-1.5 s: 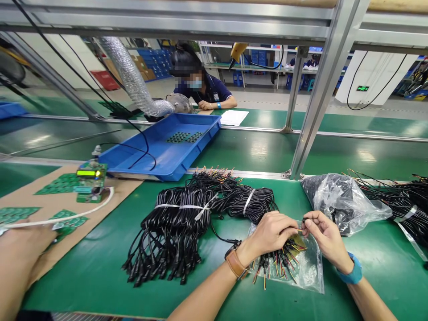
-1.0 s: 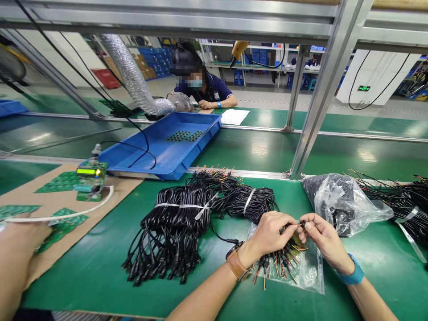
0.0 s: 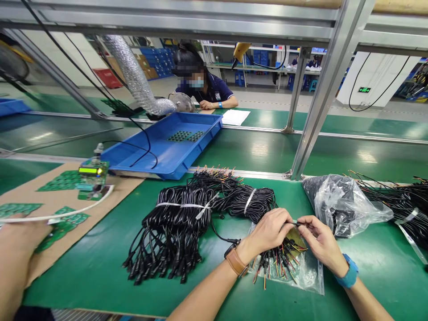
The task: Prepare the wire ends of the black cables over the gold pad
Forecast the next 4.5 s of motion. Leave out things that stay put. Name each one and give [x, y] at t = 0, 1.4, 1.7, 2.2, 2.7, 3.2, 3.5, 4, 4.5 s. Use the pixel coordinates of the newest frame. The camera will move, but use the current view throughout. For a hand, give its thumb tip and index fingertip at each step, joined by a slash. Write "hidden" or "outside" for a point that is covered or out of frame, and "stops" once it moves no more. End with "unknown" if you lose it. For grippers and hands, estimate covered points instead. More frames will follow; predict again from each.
right hand: [300, 227]/[297, 224] [295, 229]/[292, 229] [296, 227]/[295, 226] [292, 230]/[292, 231] [293, 228]/[293, 230] [294, 228]/[292, 226] [293, 228]/[291, 227] [333, 217]/[326, 220] [331, 217]/[330, 222]

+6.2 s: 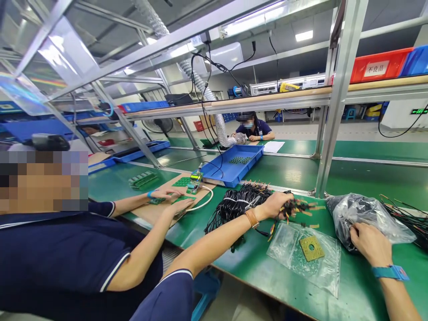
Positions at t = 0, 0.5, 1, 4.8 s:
tied bundle of black cables: [271, 205] [246, 167] [249, 183] [239, 197]
left hand: [294, 210]/[288, 207] [248, 139]/[246, 157] [262, 173]/[254, 170] [317, 242]/[330, 227]
right hand: [353, 227]/[355, 237] [353, 228]/[355, 237] [353, 229]/[356, 238] [338, 240]/[333, 230]

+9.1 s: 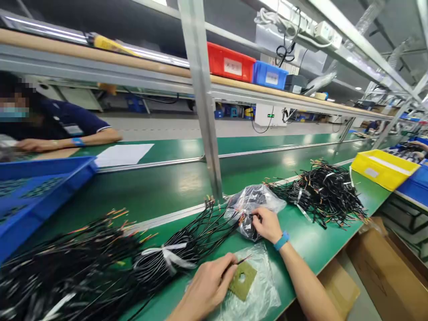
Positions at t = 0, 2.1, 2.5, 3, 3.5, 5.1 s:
black cable with stripped ends: [239, 260] hidden hidden hidden [241, 272] [249, 269]

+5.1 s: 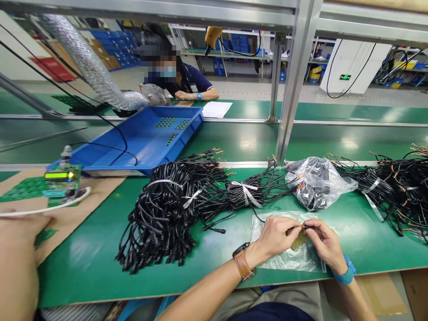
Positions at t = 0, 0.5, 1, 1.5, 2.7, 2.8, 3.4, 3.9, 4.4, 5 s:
black cable with stripped ends: [301, 227] [294, 222] [279, 208] [283, 211] [285, 215] stops
left hand: [300, 228]/[302, 230] [295, 226]/[298, 222] unknown
right hand: [308, 231]/[305, 225] [299, 228]/[297, 223] [280, 212]/[280, 209] [284, 213]/[283, 212] [289, 216]/[287, 218] stops

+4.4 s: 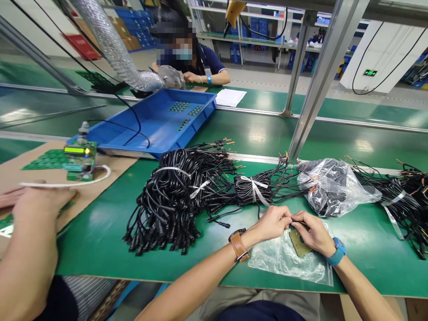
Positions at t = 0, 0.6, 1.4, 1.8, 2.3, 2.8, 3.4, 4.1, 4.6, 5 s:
black cable with stripped ends: [292, 219] [293, 218] [290, 228] [286, 256] stops
black cable with stripped ends: hidden hidden hidden hidden hidden [298, 211] [295, 228] [296, 228] [295, 228] [297, 230]
left hand: [288, 221]/[289, 226] [288, 221]/[289, 223] [289, 231]/[290, 234] [292, 215]/[297, 211] [292, 212]/[291, 200] [295, 215]/[295, 217] [289, 229]/[288, 232] [291, 227]/[289, 230] [290, 226]/[287, 229] [295, 228]/[294, 227]
right hand: [295, 223]/[292, 224] [296, 223]/[294, 222] [321, 211]/[318, 210] [321, 209]/[321, 208] [325, 201]/[325, 199] [324, 201]/[323, 199] [313, 219]/[312, 223] [312, 221]/[311, 226] [307, 222]/[306, 227] [320, 211]/[317, 214]

